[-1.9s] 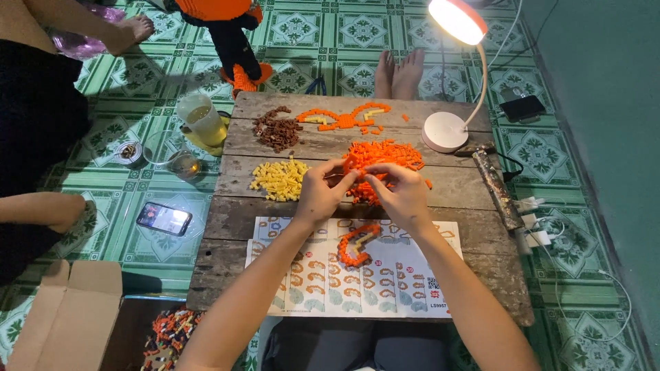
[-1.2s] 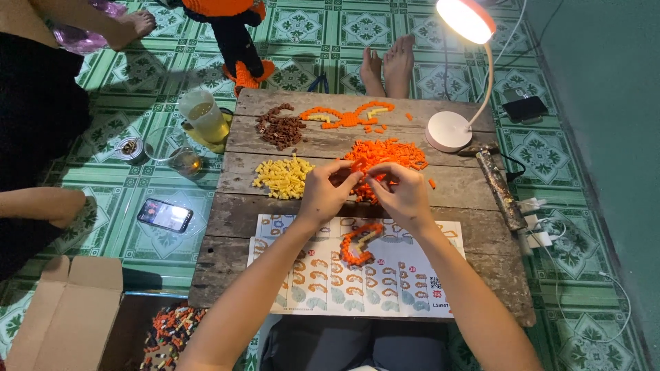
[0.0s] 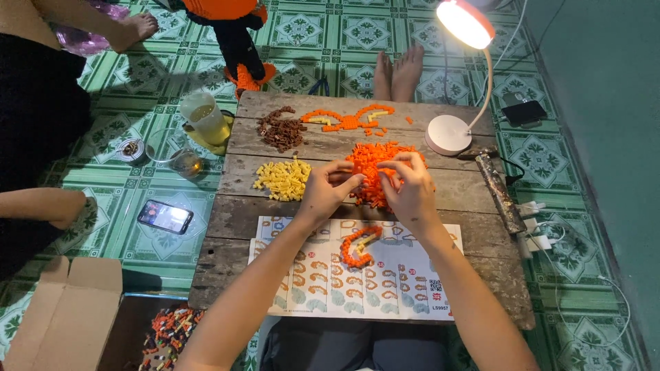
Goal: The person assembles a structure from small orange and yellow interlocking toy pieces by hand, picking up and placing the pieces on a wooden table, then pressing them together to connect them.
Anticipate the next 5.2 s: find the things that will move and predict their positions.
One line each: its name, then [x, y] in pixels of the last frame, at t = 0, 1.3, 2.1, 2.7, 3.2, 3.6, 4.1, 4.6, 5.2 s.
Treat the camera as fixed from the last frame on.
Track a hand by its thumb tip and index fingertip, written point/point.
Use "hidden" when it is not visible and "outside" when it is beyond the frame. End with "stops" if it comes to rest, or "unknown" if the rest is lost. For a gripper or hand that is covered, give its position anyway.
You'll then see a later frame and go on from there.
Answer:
right hand: [388, 171]/[381, 164] [372, 183]/[372, 175] [376, 179]/[373, 172] [373, 180]/[374, 172] [373, 180]/[372, 173] [383, 176]/[379, 167] [375, 179]/[373, 173] stops

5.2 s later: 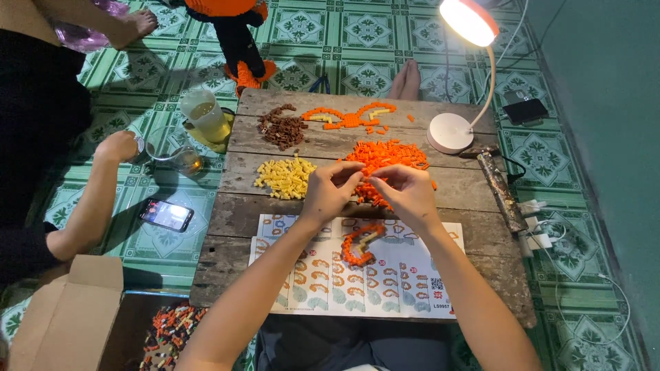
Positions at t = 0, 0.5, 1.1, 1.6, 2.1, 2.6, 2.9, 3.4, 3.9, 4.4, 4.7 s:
curved orange and yellow brick assembly: [360, 243] [360, 243] [360, 243] [360, 243] [358, 244] [368, 215] [363, 217] [365, 212] stops
small orange brick piece: [366, 173] [369, 173] [374, 181] [353, 167] [357, 163] hidden hidden hidden hidden hidden hidden
left hand: [359, 174]/[364, 165] [367, 180]/[364, 168] [370, 187]/[370, 178] [354, 168]/[356, 169] [355, 167]/[349, 167] [359, 222]/[367, 189] [357, 236]/[364, 196] [358, 227]/[360, 208] [358, 215]/[347, 218] [363, 217]/[363, 206] [366, 215]/[363, 208]
right hand: [373, 182]/[372, 175] [379, 173]/[377, 167] [379, 174]/[382, 169] [374, 211]/[366, 201] [363, 247]/[358, 227] [369, 219]/[374, 202] [365, 224]/[372, 204] [365, 220]/[369, 192] [369, 206]/[377, 182] [368, 208]/[376, 180] [368, 208]/[371, 182]

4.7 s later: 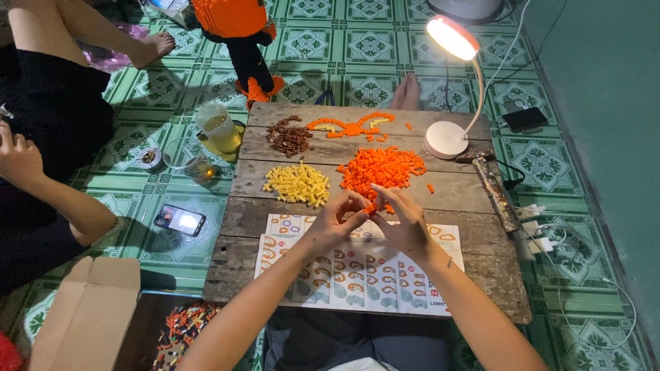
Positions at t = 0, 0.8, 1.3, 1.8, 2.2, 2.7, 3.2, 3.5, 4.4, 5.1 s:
curved orange and yellow brick assembly: [369, 208] [334, 197] [338, 197] [340, 192] [358, 188] [360, 195] [357, 203] [355, 204] [358, 200] [366, 194]
left hand: [368, 216]/[366, 210] [334, 177]/[338, 176] [332, 191]/[342, 169] [340, 191]/[343, 175] [356, 199]/[358, 179] [354, 197]/[359, 186] [359, 195]/[360, 192] [359, 194]/[361, 193] [354, 189]/[354, 190] [367, 202]/[361, 184]
right hand: [370, 210]/[371, 184] [366, 221]/[358, 212] [292, 300]/[291, 293] [371, 226]/[368, 224] [355, 196]/[356, 168] [352, 204]/[355, 169] [356, 203]/[352, 172] [355, 199]/[348, 174] [360, 206]/[351, 180] [366, 191]/[362, 175]

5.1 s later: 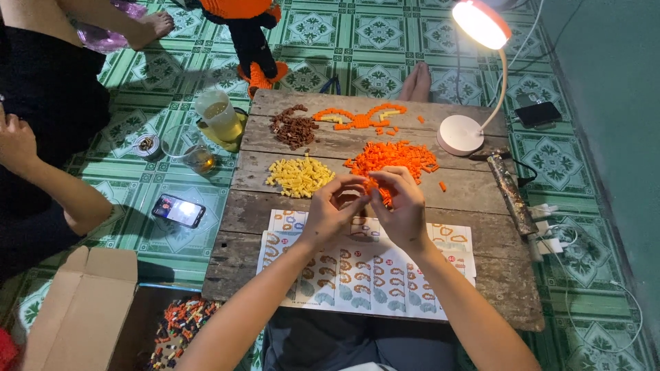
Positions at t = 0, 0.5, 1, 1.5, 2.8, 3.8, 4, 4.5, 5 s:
curved orange and yellow brick assembly: [373, 192] [360, 184] [365, 183] [355, 181] [364, 243] stops
thin curved orange brick assembly: hidden hidden hidden [382, 178] [381, 186] [367, 208] [358, 223] [359, 235] [359, 235]
small yellow brick strip: hidden hidden hidden [379, 165] [374, 177] [342, 171] [343, 171] [357, 184] [359, 182]
left hand: [374, 200]/[368, 180] [348, 180]/[349, 164] [366, 190]/[361, 191] [352, 183]/[354, 188] [367, 196]/[365, 191] [330, 163]/[331, 165] [332, 166]/[333, 166] [354, 185]/[353, 178] [356, 180]/[354, 175]
right hand: [372, 188]/[369, 171] [361, 201]/[361, 172] [365, 199]/[369, 177] [385, 175]/[380, 165] [367, 190]/[373, 181] [366, 190]/[366, 162] [361, 204]/[349, 198] [362, 188]/[363, 183] [365, 188]/[362, 177]

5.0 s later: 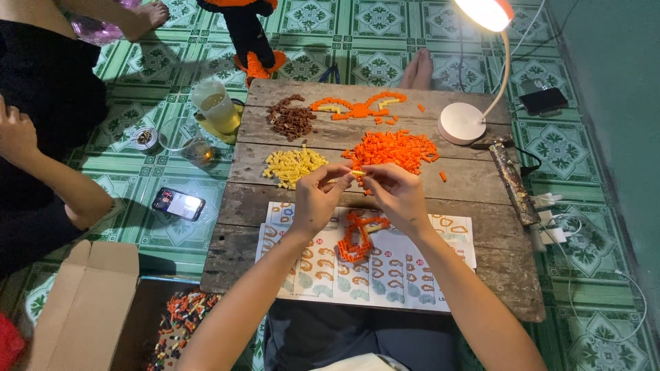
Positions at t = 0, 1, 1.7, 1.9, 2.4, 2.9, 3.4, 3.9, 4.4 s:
left hand: [353, 172]/[351, 167] [356, 180]/[357, 171] [357, 182]/[358, 174] [355, 179]/[359, 173] [322, 169]/[324, 165] [353, 181]/[355, 175] stops

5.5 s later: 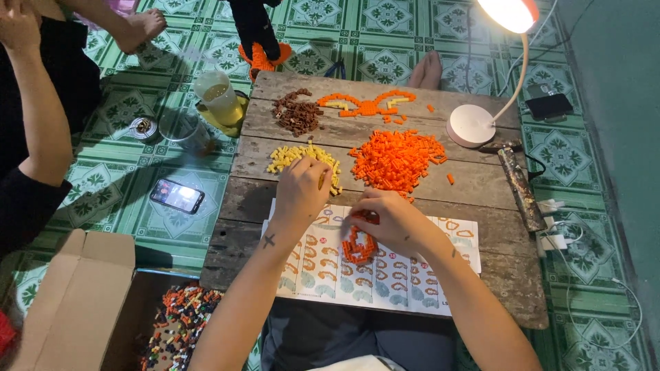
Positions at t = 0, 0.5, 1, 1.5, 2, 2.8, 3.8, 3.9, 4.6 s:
thin curved orange brick assembly: [359, 229] [357, 211] [374, 151] [378, 154] [375, 155] [384, 163] [372, 150] [374, 149] [369, 155]
left hand: [330, 170]/[329, 169] [335, 162]/[342, 169] [379, 179]/[372, 158] [381, 177]/[375, 149] [376, 171]/[372, 153] [381, 176]/[377, 168] [382, 169]/[380, 162] [379, 168]/[374, 159] [378, 165]/[374, 159]
right hand: [355, 222]/[353, 216] [372, 191]/[374, 183] [390, 162]/[393, 160] [383, 168]/[385, 162] [384, 171]/[391, 173] [390, 178]/[402, 184] [390, 170]/[390, 164] stops

